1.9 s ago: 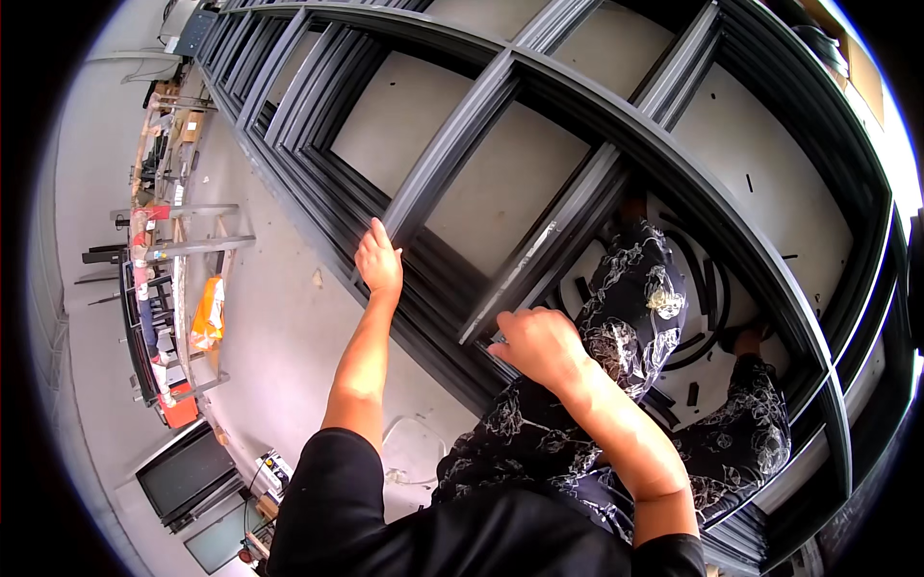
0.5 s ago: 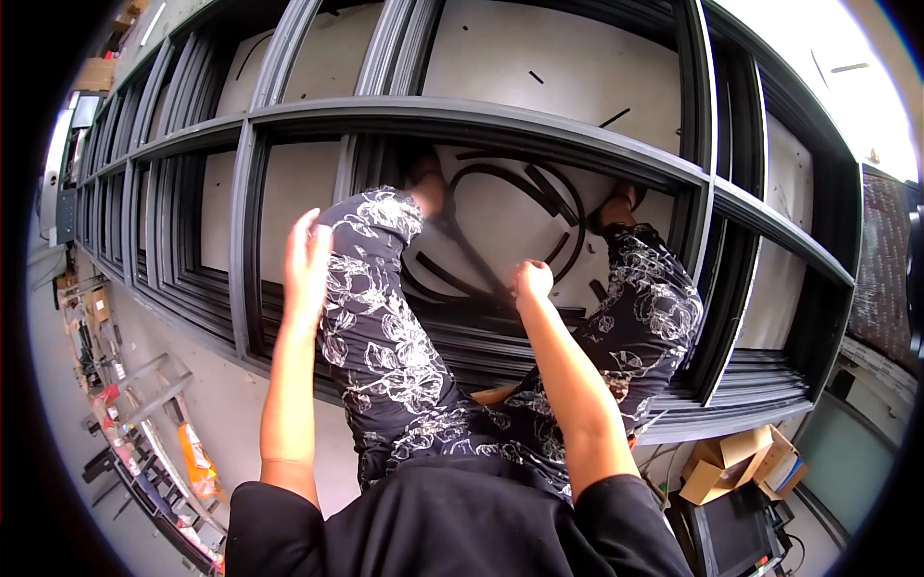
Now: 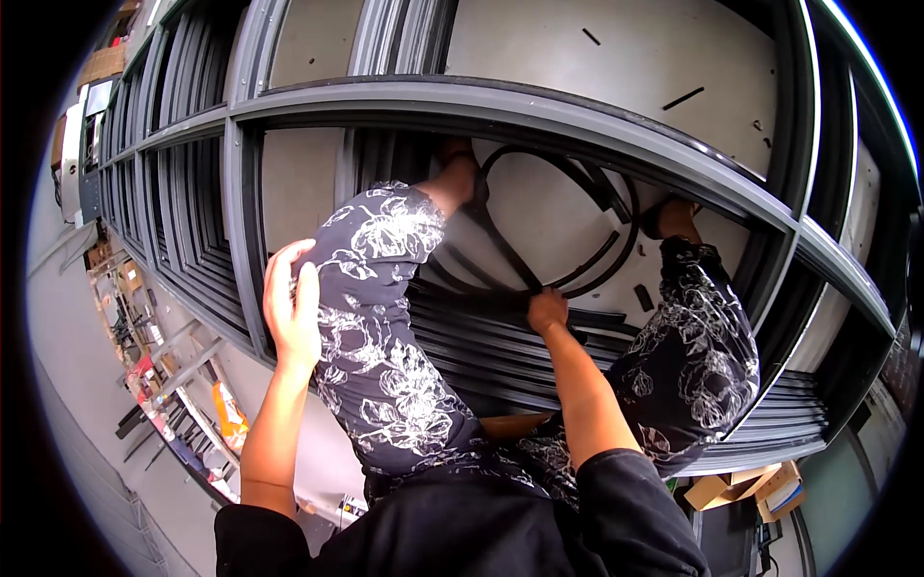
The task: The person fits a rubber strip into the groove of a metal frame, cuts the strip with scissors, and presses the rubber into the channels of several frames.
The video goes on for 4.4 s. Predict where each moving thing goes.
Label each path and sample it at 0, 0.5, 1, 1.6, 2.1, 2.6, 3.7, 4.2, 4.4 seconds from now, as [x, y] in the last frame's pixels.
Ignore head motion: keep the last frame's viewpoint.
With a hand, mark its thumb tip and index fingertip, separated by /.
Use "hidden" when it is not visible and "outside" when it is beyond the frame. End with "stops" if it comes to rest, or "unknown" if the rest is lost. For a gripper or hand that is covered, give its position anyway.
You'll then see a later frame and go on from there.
black rubber strip: [520, 303] [502, 301] [471, 455] outside outside outside outside outside outside
scissors with yellow and orange handles: [638, 485] [638, 485] [638, 485] [638, 485] [645, 453] [649, 541] [622, 544] [613, 496] [729, 552]
left hand: [306, 268]/[307, 247] [310, 258]/[309, 236] [360, 316]/[373, 210] [561, 436]/[589, 396] [610, 500]/[623, 480] [604, 541]/[613, 522] [539, 512]/[567, 503] outside/[600, 572] [529, 487]/[553, 455]
right hand: [537, 305]/[537, 302] [505, 309]/[507, 300] [457, 380]/[508, 345] [654, 472]/[678, 468] [632, 450]/[658, 451] [633, 528]/[667, 488] [605, 536]/[630, 479] [595, 432]/[655, 433] [761, 479]/[776, 476]

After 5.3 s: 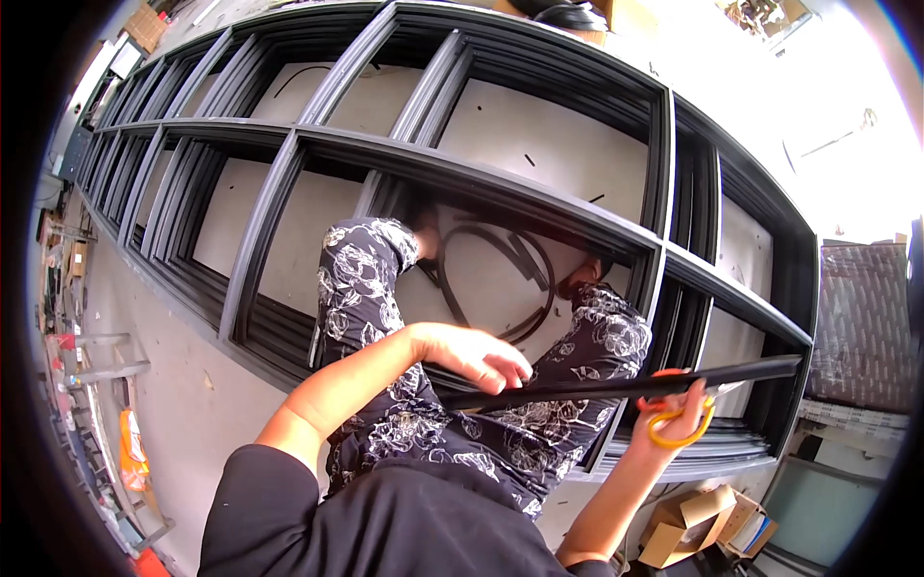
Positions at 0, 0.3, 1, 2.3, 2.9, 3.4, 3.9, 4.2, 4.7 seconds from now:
black rubber strip: [606, 388] [618, 319] [455, 236] [468, 261] [489, 266] [496, 268] [503, 269] stops
scissors with yellow and orange handles: [690, 405] [720, 331] [502, 445] [539, 440] [543, 426] [548, 427] [550, 427] [548, 428] [562, 440]
left hand: [503, 390]/[532, 366] [519, 413]/[525, 412] [476, 259]/[488, 267] [478, 285]/[489, 295] [497, 305]/[503, 319] unknown
right hand: [706, 379]/[692, 386] [735, 296]/[729, 288] [483, 456]/[480, 445] [528, 464]/[519, 444] [532, 458]/[534, 434] [536, 458]/[537, 433] [537, 457]/[544, 433] [533, 459]/[549, 440] [551, 467]/[555, 449]

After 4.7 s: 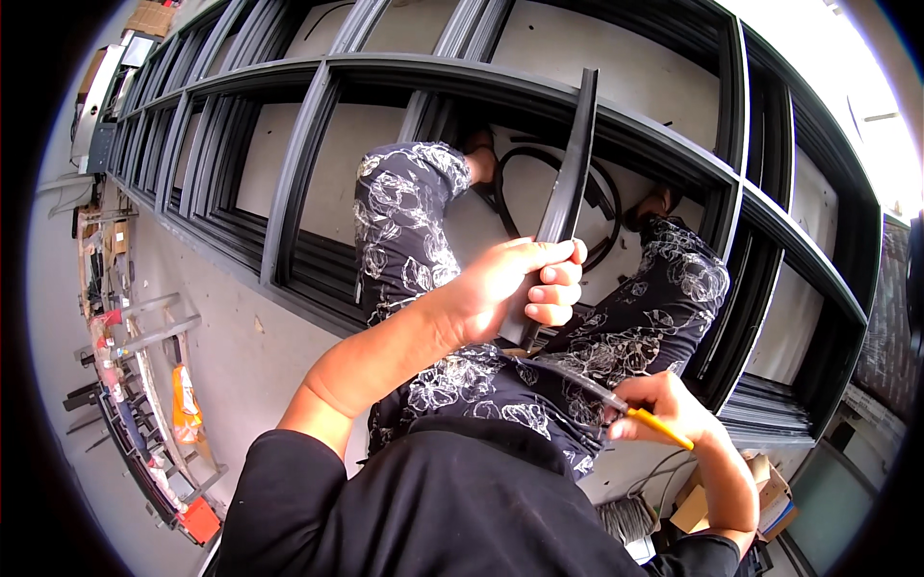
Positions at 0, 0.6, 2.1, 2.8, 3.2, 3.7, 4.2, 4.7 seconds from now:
black rubber strip: [566, 199] [517, 195] [705, 187] [698, 351] [719, 291] [676, 300] [683, 302] [684, 306]
scissors with yellow and orange handles: [621, 405] [628, 340] [677, 436] [695, 434] stops
left hand: [569, 246]/[579, 260] [549, 225]/[567, 243] [656, 304]/[651, 290] [660, 299]/[682, 299] [728, 191]/[746, 135] [688, 244]/[683, 213] [690, 266]/[698, 228] [696, 263]/[701, 230]
right hand: [604, 434]/[611, 410] [598, 356]/[601, 327] [682, 433]/[686, 445] [718, 417]/[757, 413] [696, 324]/[710, 307] [694, 281]/[696, 282] [711, 218]/[726, 223] [710, 222]/[730, 227]

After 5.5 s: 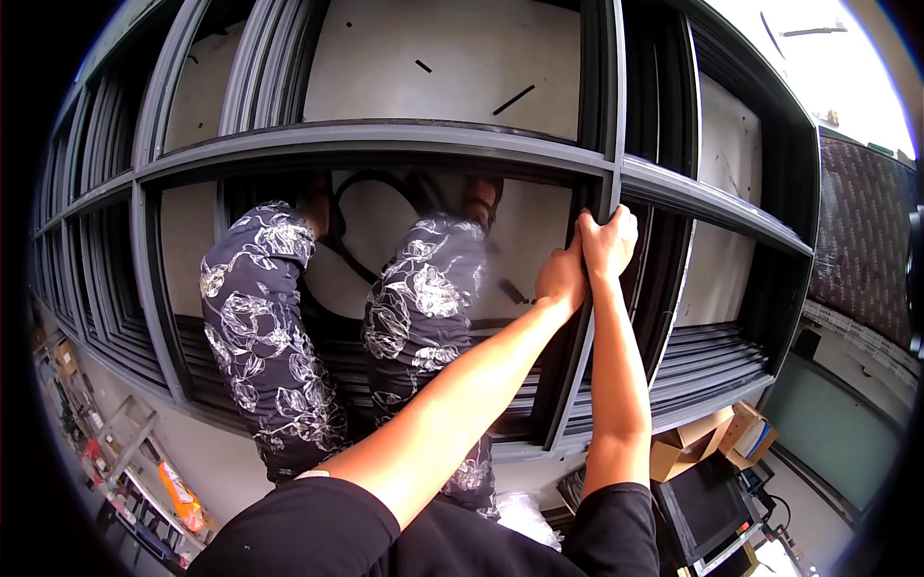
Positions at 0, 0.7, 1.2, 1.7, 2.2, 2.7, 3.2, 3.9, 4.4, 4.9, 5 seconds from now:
black rubber strip: [570, 326] [563, 327] [563, 303] [567, 303] [564, 314] [565, 323] [562, 317] [560, 315] [552, 318] [553, 310] [552, 308]
left hand: [587, 244]/[579, 250] [584, 228]/[581, 250] [564, 329]/[554, 317] [572, 334]/[562, 320] [572, 350]/[559, 340] [560, 366]/[556, 366] [549, 373]/[547, 374] [546, 370]/[542, 379] [534, 355]/[540, 357] [539, 327]/[545, 325] [537, 324]/[541, 321]
right hand: [588, 213]/[614, 215] [584, 219]/[609, 220] [583, 228]/[613, 221] [581, 248]/[610, 240] [576, 274]/[607, 264] [575, 300]/[602, 290] [569, 320]/[595, 312] [584, 225]/[611, 232] [543, 379]/[583, 369] [548, 362]/[578, 363] [549, 361]/[578, 362]

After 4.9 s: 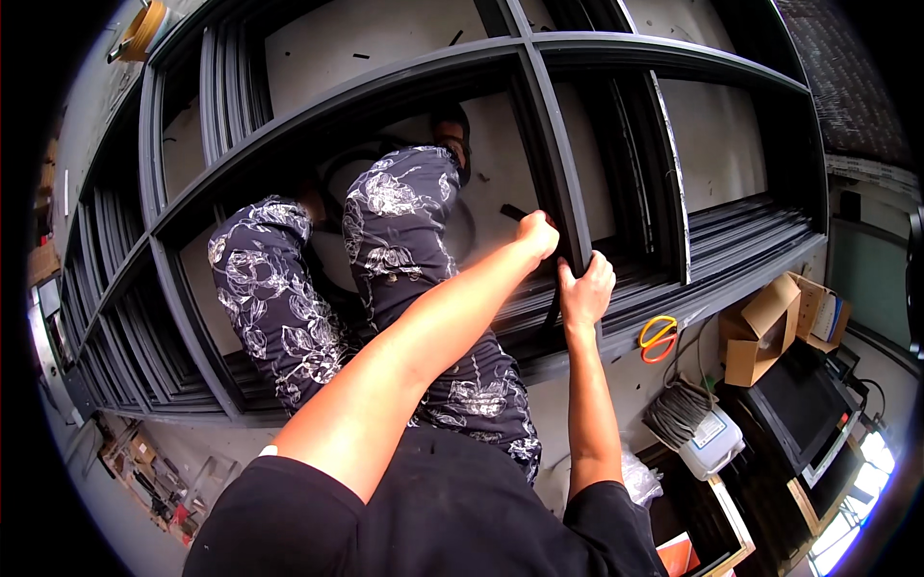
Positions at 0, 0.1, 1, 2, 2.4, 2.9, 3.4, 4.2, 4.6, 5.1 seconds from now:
black rubber strip: [549, 209] [547, 207] [545, 200] [546, 204] [550, 220] [539, 229] stops
scissors with yellow and orange handles: [663, 335] [663, 335] [663, 335] [663, 335] [663, 335] [663, 335] [657, 347] [634, 369] [574, 445] [557, 428]
left hand: [543, 232]/[550, 229] [541, 231]/[546, 228] [535, 224]/[540, 227] [535, 229]/[539, 235] [563, 297]/[558, 293] [558, 307]/[558, 305] [545, 320]/[539, 313] [551, 341]/[549, 342] [557, 344]/[557, 340] [556, 347]/[555, 344]
right hand: [562, 261]/[594, 253] [563, 259]/[593, 252] [564, 242]/[587, 245] [564, 220]/[589, 217] [597, 338]/[594, 338] [578, 368]/[577, 365] [650, 363]/[663, 359] [624, 362]/[629, 354] [554, 447]/[562, 433] [544, 422]/[543, 424]

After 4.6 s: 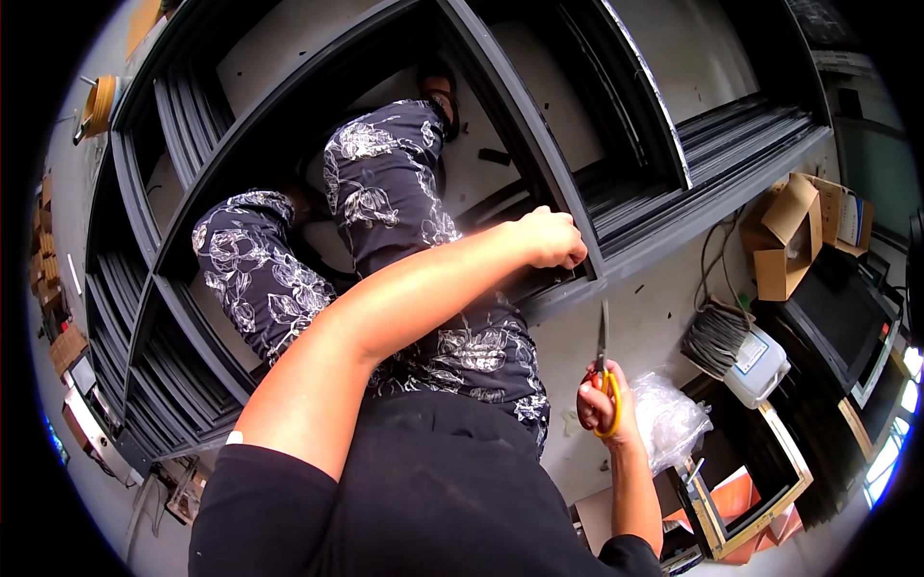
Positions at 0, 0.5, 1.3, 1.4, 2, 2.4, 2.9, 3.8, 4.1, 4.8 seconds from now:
scissors with yellow and orange handles: [602, 375] [580, 359] [580, 350] [580, 347] [577, 336] [592, 308] [595, 313] [596, 300] stops
left hand: [566, 270]/[565, 266] [566, 274]/[564, 271] [567, 274]/[566, 270] [568, 274]/[566, 269] [599, 222]/[593, 219] [605, 216]/[594, 213] [602, 234]/[600, 217] [601, 225]/[601, 217] [606, 225]/[604, 215] [600, 220]/[599, 214]
right hand: [583, 384]/[590, 368] [567, 357]/[569, 362] [564, 348]/[567, 350] [564, 349]/[568, 351] [559, 334]/[572, 329] [574, 302]/[588, 304] [578, 306]/[583, 315] [579, 293]/[592, 301] [585, 292]/[594, 302] [580, 287]/[593, 309]

